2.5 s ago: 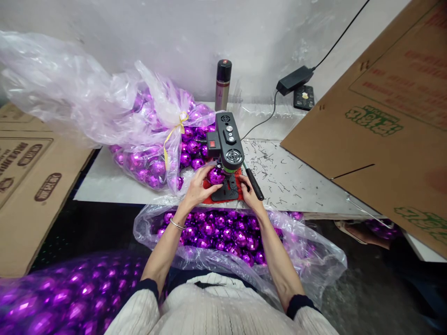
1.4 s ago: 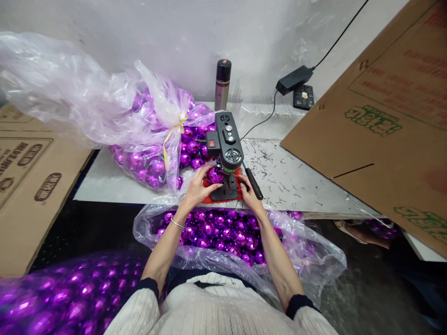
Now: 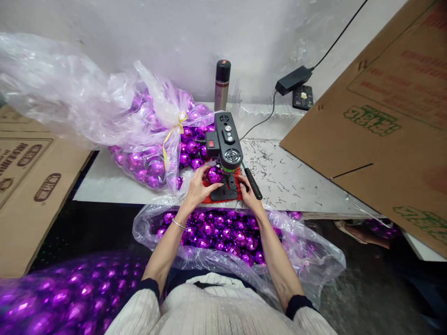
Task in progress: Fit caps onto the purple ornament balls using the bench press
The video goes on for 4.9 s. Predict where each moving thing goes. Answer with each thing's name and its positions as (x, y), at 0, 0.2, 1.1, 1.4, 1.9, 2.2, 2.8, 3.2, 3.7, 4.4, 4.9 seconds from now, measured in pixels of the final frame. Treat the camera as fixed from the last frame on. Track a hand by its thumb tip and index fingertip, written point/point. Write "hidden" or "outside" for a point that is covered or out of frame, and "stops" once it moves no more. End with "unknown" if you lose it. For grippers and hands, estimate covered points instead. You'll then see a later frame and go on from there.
black press lever handle: (254, 184) (254, 184) (254, 184) (254, 184) (254, 184) (254, 184) (254, 184) (249, 193) (249, 194) (252, 190) (251, 191)
purple ornament ball: (214, 175) (215, 175) (206, 200) (216, 210) (215, 181) (220, 181) (223, 180) (226, 182) (226, 181) (222, 205) hidden
left hand: (221, 184)/(212, 167) (222, 184)/(212, 166) (197, 193)/(210, 198) (212, 213)/(216, 201) (216, 181)/(210, 174) (223, 185)/(214, 176) (228, 186)/(222, 173) (229, 187)/(223, 174) (229, 188)/(224, 175) (229, 216)/(219, 190) (203, 162)/(195, 155)
right hand: (240, 183)/(235, 177) (240, 183)/(235, 177) (233, 213)/(229, 202) (211, 219)/(217, 198) (227, 219)/(222, 210) (229, 225)/(224, 216) (251, 197)/(271, 178) (244, 190)/(239, 197) (246, 199)/(239, 199) (247, 185)/(240, 195) (246, 186)/(241, 197)

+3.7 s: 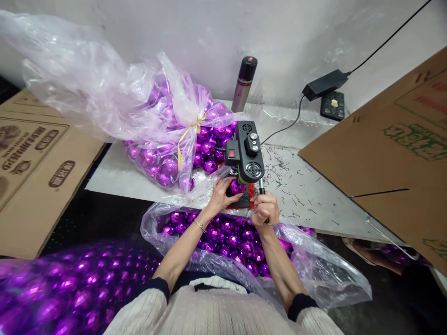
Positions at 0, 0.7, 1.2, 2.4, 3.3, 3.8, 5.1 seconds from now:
black press lever handle: (265, 207) (272, 206) (271, 206) (278, 205) (263, 205) (273, 206) (279, 203)
purple ornament ball: (237, 186) (232, 211) hidden hidden hidden hidden hidden
purple ornament ball: hidden hidden (208, 161) (235, 186) (236, 186) (236, 204) hidden
left hand: (240, 194)/(236, 179) (239, 224)/(231, 195) (216, 164)/(208, 155) (242, 195)/(234, 177) (241, 196)/(234, 178) (239, 217)/(237, 195) (204, 173)/(211, 169)
right hand: (261, 212)/(253, 210) (267, 200)/(257, 209) (267, 200)/(258, 211) (270, 195)/(261, 205) (263, 209)/(252, 211) (269, 198)/(259, 208) (274, 192)/(262, 203)

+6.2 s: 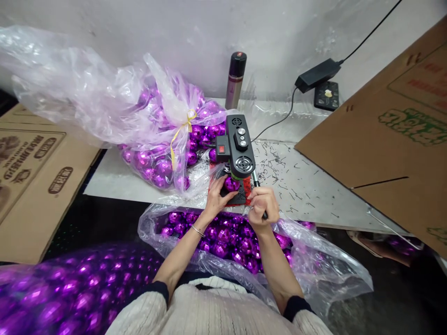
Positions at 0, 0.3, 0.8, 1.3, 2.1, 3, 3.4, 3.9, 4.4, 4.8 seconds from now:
black press lever handle: (261, 202) (258, 203) (252, 204) (263, 201) (264, 202) (263, 202) (266, 202) (270, 196) (268, 199) (268, 200)
purple ornament ball: (232, 183) (232, 184) (233, 183) (229, 221) hidden hidden hidden hidden hidden hidden
purple ornament ball: (213, 155) (213, 155) (213, 155) (213, 155) (213, 155) (214, 154) (208, 164) (222, 183) (229, 184) (232, 184)
left hand: (237, 191)/(228, 175) (237, 192)/(229, 176) (238, 191)/(230, 175) (228, 214)/(220, 188) (211, 157)/(203, 150) (220, 155)/(220, 155) (202, 159)/(205, 153) (227, 185)/(219, 174) (235, 191)/(226, 175) (237, 192)/(230, 175)
right hand: (256, 199)/(247, 206) (256, 204)/(246, 207) (253, 205)/(245, 208) (260, 193)/(249, 202) (258, 195)/(249, 205) (257, 196)/(249, 206) (260, 193)/(251, 204) (263, 185)/(254, 198) (260, 190)/(251, 200) (259, 192)/(251, 201)

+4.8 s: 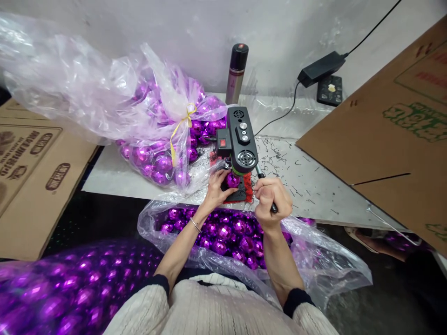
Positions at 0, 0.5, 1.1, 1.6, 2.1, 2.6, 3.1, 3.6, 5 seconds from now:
black press lever handle: (270, 196) (261, 199) (259, 200) (270, 195) (265, 198) (265, 198) (267, 197) (273, 192) (259, 198)
purple ornament ball: hidden hidden hidden hidden hidden hidden (205, 157) (222, 179) (233, 180)
left hand: (237, 189)/(231, 171) (239, 189)/(231, 173) (238, 189)/(231, 174) (232, 195)/(224, 178) (220, 227)/(219, 212) (196, 151)/(196, 143) (207, 158)/(201, 152) (226, 183)/(219, 171) (237, 189)/(230, 173)
right hand: (260, 188)/(252, 197) (258, 199)/(248, 203) (256, 203)/(247, 204) (264, 188)/(253, 199) (262, 191)/(251, 201) (260, 192)/(251, 201) (260, 190)/(252, 202) (266, 180)/(256, 194) (257, 200)/(248, 203)

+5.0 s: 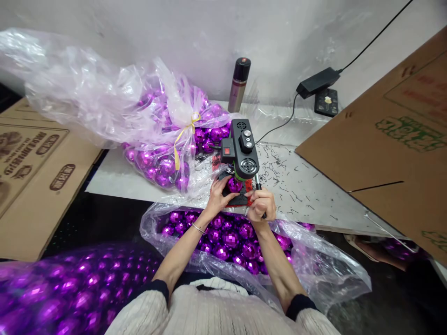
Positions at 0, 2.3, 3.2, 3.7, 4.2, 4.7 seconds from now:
purple ornament ball: (235, 184) (213, 218) hidden hidden hidden hidden
purple ornament ball: hidden hidden (208, 155) (221, 185) (232, 184) (234, 185)
left hand: (238, 193)/(232, 177) (214, 231)/(214, 234) (214, 159)/(204, 146) (225, 188)/(218, 176) (237, 190)/(229, 176) (238, 193)/(230, 176)

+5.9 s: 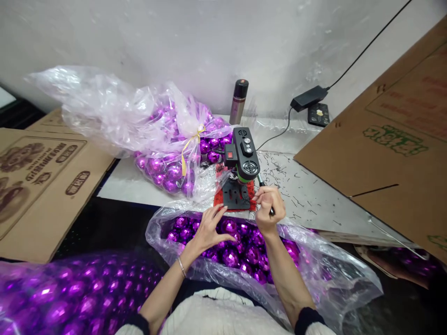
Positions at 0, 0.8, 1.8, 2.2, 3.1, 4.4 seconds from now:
left hand: (234, 237)/(227, 206) (211, 158)/(212, 146) (241, 196)/(233, 181) (243, 197)/(236, 183) (241, 199)/(234, 183) (215, 179)/(213, 171)

